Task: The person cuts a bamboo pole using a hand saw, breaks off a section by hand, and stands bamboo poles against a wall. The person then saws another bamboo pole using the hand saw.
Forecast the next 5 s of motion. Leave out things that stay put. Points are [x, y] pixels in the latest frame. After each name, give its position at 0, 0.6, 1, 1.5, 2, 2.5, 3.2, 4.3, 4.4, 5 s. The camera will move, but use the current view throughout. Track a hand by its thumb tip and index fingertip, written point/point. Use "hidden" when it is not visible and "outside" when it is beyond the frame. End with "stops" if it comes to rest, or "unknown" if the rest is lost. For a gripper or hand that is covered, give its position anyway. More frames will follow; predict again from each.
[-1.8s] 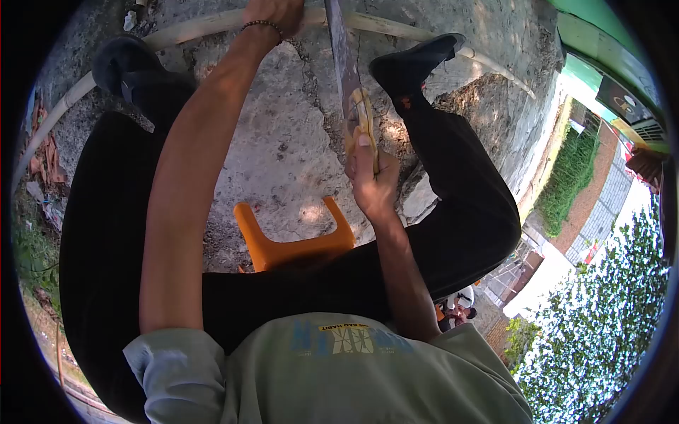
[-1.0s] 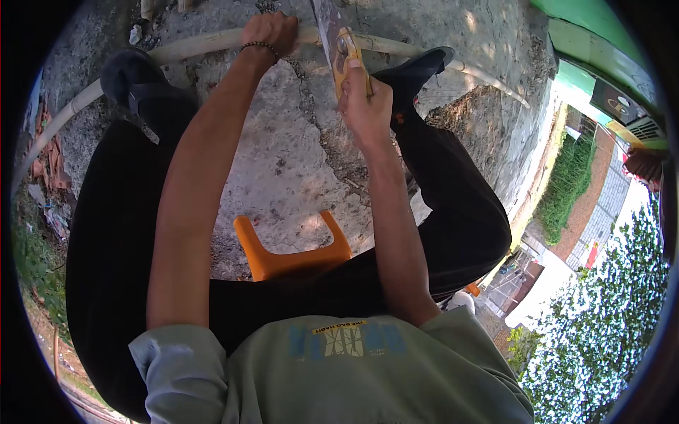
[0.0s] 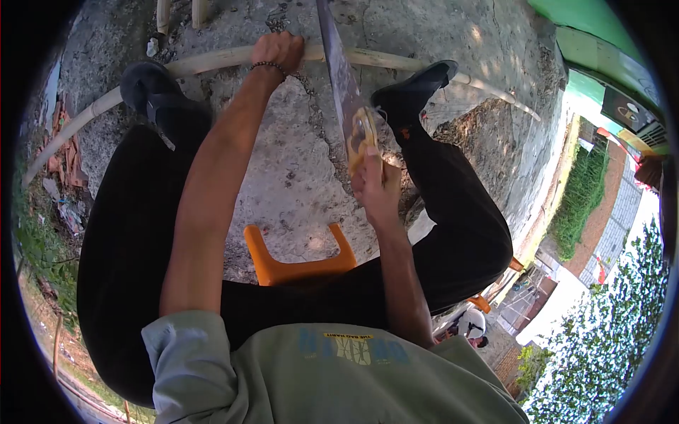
hand saw with yellow handle: [345, 90] [344, 111] [342, 66] [338, 83] [339, 109] [344, 117] [334, 78] [438, 103] [442, 98] [398, 98]
left hand: [296, 52]/[291, 44] [301, 56]/[293, 48] [298, 53]/[295, 50] [300, 59]/[294, 48] [298, 54]/[289, 41] [301, 55]/[288, 43] [290, 50]/[283, 40] [289, 68]/[278, 56] [288, 60]/[279, 46] [310, 63]/[304, 49]
right hand: [370, 145]/[366, 177] [362, 180]/[356, 211] [362, 101]/[357, 135] [350, 127]/[344, 158] [350, 164]/[343, 196] [358, 168]/[348, 196] [343, 114]/[335, 147] [454, 157]/[447, 158] [455, 151]/[450, 156] [406, 145]/[412, 123]

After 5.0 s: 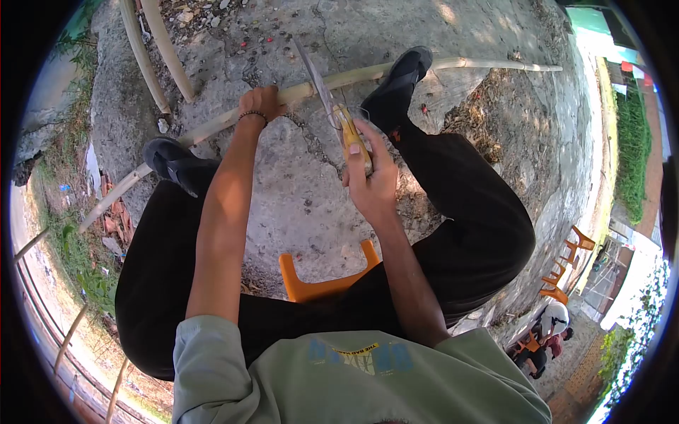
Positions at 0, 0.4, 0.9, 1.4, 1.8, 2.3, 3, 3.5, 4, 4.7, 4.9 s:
hand saw with yellow handle: [330, 106] [316, 95] [309, 99] [300, 96] [300, 97] [295, 97] [306, 115] [306, 111] [305, 106] [306, 120] [302, 102]
long bamboo pole: [293, 93] [293, 91] [289, 92] [285, 93] [289, 93] [286, 94] [286, 96] [256, 106] [228, 117] [279, 94] [286, 89]
left hand: [283, 101]/[275, 91] [282, 102]/[271, 94] [288, 102]/[282, 85] [298, 93]/[297, 75] [295, 97]/[297, 76] [293, 98]/[295, 81] [292, 97]/[293, 76] unknown
right hand: [353, 146]/[360, 122] [326, 142]/[338, 119] [325, 131]/[335, 109] [311, 118]/[324, 102] [308, 122]/[323, 104] [305, 126]/[318, 106] [319, 141]/[327, 122] unknown

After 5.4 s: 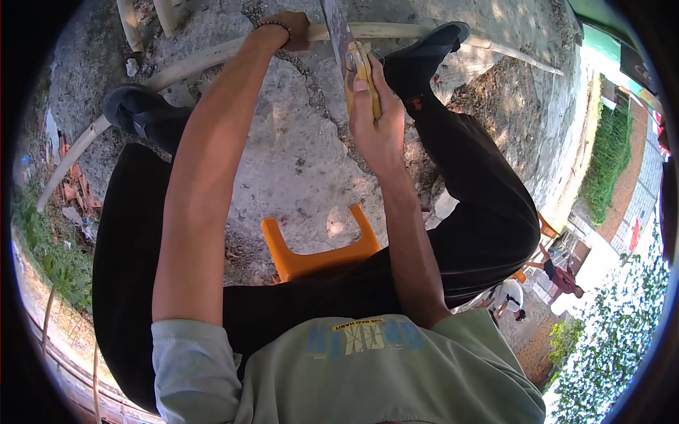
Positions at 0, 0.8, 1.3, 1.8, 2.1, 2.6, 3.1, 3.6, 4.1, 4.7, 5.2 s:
hand saw with yellow handle: [345, 45] [332, 37] [353, 97] [363, 119] [343, 56] [334, 58] [329, 58] [332, 39] [356, 68] [336, 53] [341, 81]
long bamboo pole: [314, 32] [311, 29] [309, 31] [306, 28] [306, 30] [306, 27] [304, 26] [305, 27] [294, 24] [302, 25] [303, 25]
left hand: [308, 41]/[299, 30] [303, 35]/[294, 24] [287, 23]/[284, 24] [293, 35]/[284, 27] [298, 37]/[281, 34] [297, 39]/[283, 40] [293, 40]/[281, 40] [295, 37]/[284, 34] [285, 26]/[281, 11] [294, 32]/[283, 21] [294, 33]/[283, 20]
right hand: [360, 81]/[368, 58] [350, 87]/[361, 58] [377, 151]/[384, 119] [387, 180]/[394, 146] [354, 100]/[365, 73] [353, 112]/[365, 83] [343, 110]/[355, 82] [353, 78]/[358, 58] [350, 122]/[377, 81] [363, 115]/[367, 84] [364, 158]/[373, 124]

